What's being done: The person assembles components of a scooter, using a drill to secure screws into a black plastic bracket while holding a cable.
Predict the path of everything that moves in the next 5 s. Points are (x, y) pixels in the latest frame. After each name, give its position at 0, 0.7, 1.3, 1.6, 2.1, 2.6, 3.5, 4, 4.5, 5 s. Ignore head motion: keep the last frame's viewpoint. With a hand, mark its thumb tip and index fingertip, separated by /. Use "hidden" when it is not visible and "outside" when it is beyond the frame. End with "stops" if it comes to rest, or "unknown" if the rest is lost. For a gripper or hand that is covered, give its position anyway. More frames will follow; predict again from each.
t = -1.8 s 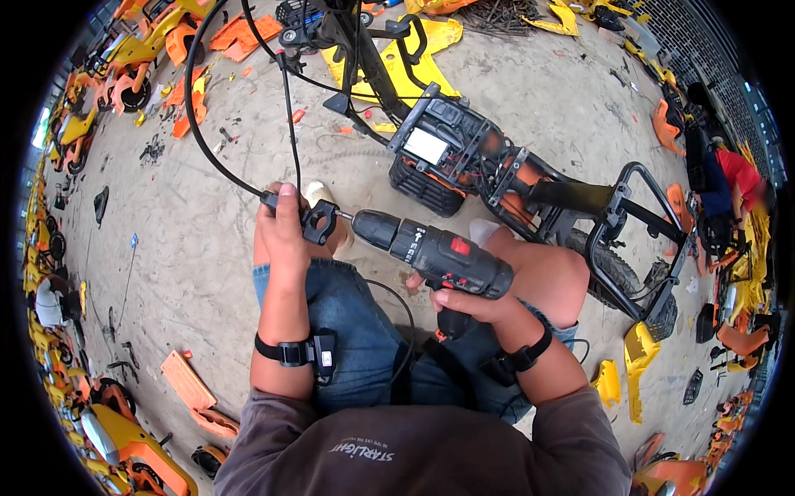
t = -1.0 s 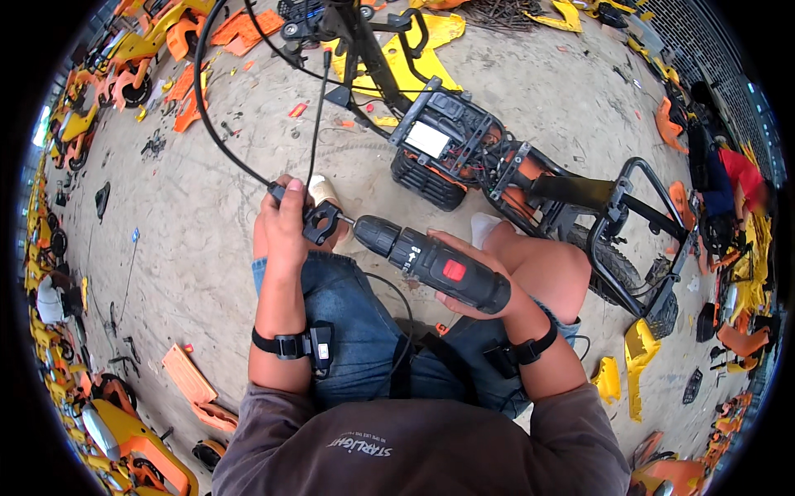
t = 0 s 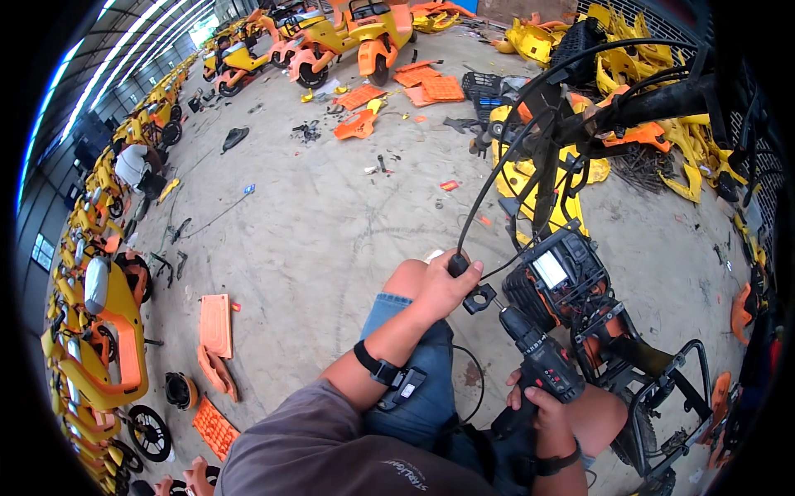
black cordless drill: (544, 358) (541, 358) (541, 357) (542, 357) (541, 358) (541, 358) (541, 355) (542, 351) (538, 349) (521, 359)
black clamp bracket with cables: (476, 294) (474, 293) (474, 294) (474, 294) (472, 294) (472, 295) (477, 294) (471, 292) (465, 289) (456, 286)
left hand: (480, 264)/(468, 275) (479, 263)/(466, 276) (478, 263)/(465, 276) (478, 262)/(466, 275) (478, 262)/(465, 277) (477, 264)/(464, 278) (481, 268)/(467, 274) (476, 263)/(464, 272) (467, 255)/(456, 271) (459, 251)/(447, 266)
right hand: (529, 391)/(522, 364) (527, 388)/(524, 361) (529, 388)/(523, 366) (530, 388)/(524, 367) (531, 388)/(524, 369) (533, 387)/(524, 366) (551, 373)/(523, 352) (545, 377)/(519, 367) (533, 381)/(516, 357) (505, 390)/(509, 358)

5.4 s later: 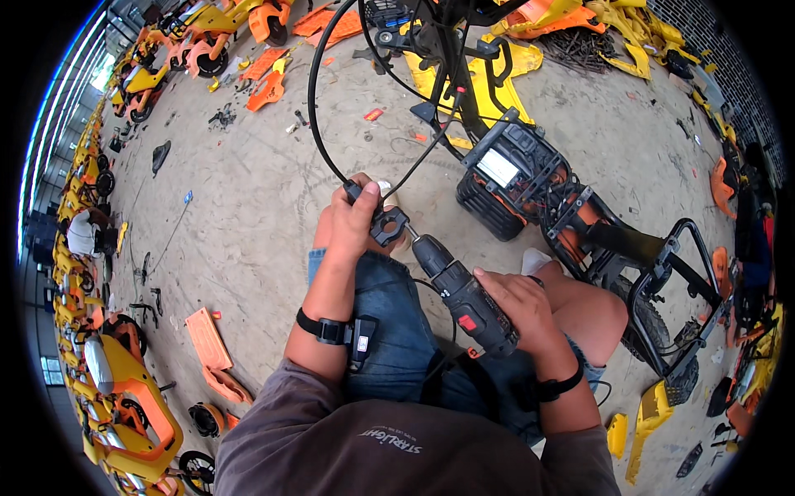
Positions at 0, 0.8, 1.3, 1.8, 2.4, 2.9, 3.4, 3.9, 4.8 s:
black cordless drill: (466, 296) (493, 274) (492, 273) (489, 276) (487, 272) (491, 271) (491, 270) (492, 272) (473, 274)
right hand: (483, 317)/(481, 267) (488, 315)/(487, 284) (483, 311)/(484, 289) (482, 314)/(484, 289) (483, 311)/(476, 278) (488, 307)/(479, 276) (489, 306)/(479, 275) (487, 308)/(478, 277) (471, 313)/(473, 266)

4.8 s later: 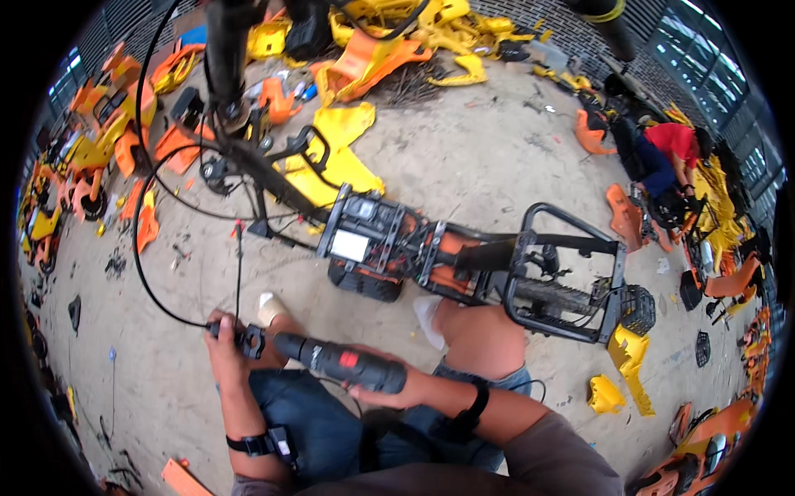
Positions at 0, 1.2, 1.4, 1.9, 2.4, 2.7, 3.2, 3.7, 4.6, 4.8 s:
black cordless drill: (340, 362) (355, 357) (355, 355) (357, 354) (352, 364) (349, 368) (352, 368) (335, 400) (336, 392) (342, 386)
left hand: (226, 315)/(229, 328) (231, 316)/(239, 327) (232, 316)/(240, 327) (225, 317)/(238, 328) (209, 314)/(227, 323) (223, 313)/(236, 325) (227, 312)/(239, 323) (232, 317)/(237, 327) stops
right hand: (356, 394)/(338, 355) (365, 390)/(350, 366) (366, 388)/(352, 367) (369, 389)/(351, 361) (366, 396)/(345, 369) (364, 399)/(343, 374) (368, 399)/(348, 372) (367, 414)/(335, 373) (366, 413)/(333, 370) (363, 412)/(337, 366)

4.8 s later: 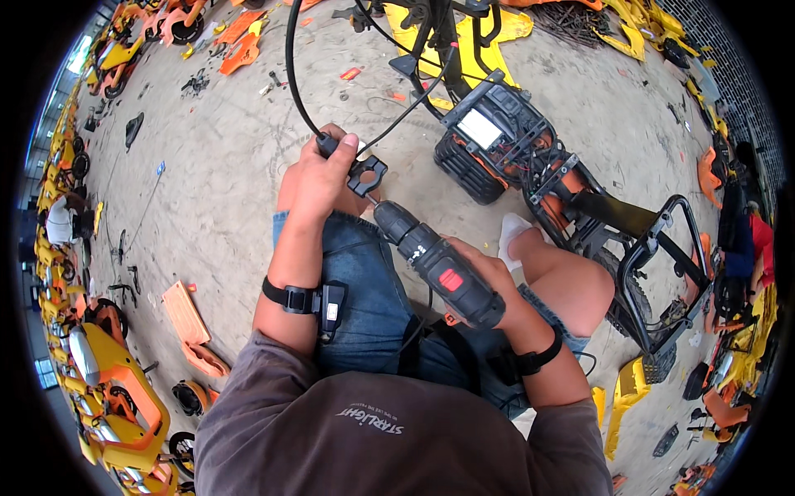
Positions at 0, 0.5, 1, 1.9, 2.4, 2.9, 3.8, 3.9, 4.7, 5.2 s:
left hand: (351, 136)/(350, 153) (355, 135)/(354, 155) (357, 135)/(354, 154) (343, 129)/(346, 149) (350, 136)/(353, 153) (352, 136)/(355, 154) (361, 140)/(357, 152) (362, 140)/(358, 152) (365, 137)/(365, 145) (364, 134)/(363, 142)

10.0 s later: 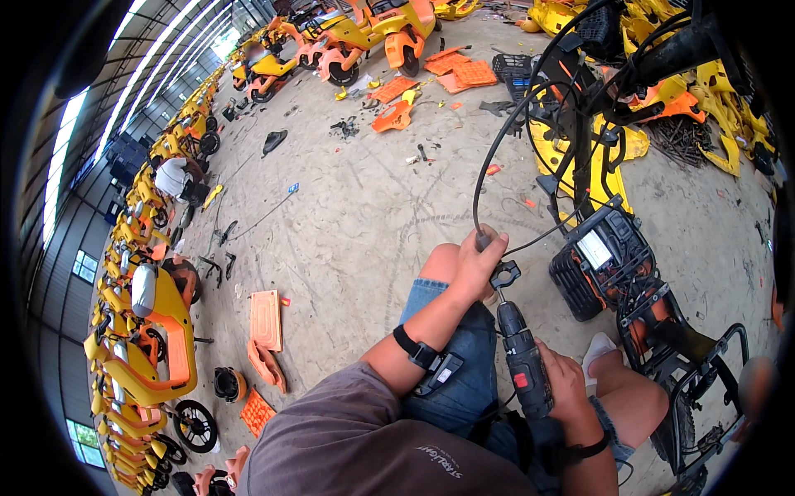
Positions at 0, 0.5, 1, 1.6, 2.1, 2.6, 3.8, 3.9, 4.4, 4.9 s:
black cordless drill: (524, 361) (527, 360) (527, 358) (531, 360) (528, 360) (530, 359) (469, 367) stops
black clamp bracket with cables: (501, 270) (501, 269) (502, 267) (499, 269) (497, 268) (498, 268) (474, 266) stops
left hand: (504, 235)/(496, 248) (504, 234)/(495, 250) (505, 233)/(496, 247) (500, 231)/(494, 247) (497, 230)/(491, 245) (499, 230)/(494, 246) (480, 228)/(476, 241) stops
right hand: (528, 381)/(536, 348) (527, 379)/(534, 364) (528, 376)/(535, 361) (529, 386)/(536, 348) (525, 391)/(536, 347) (526, 391)/(536, 348) (464, 403)/(494, 348) stops

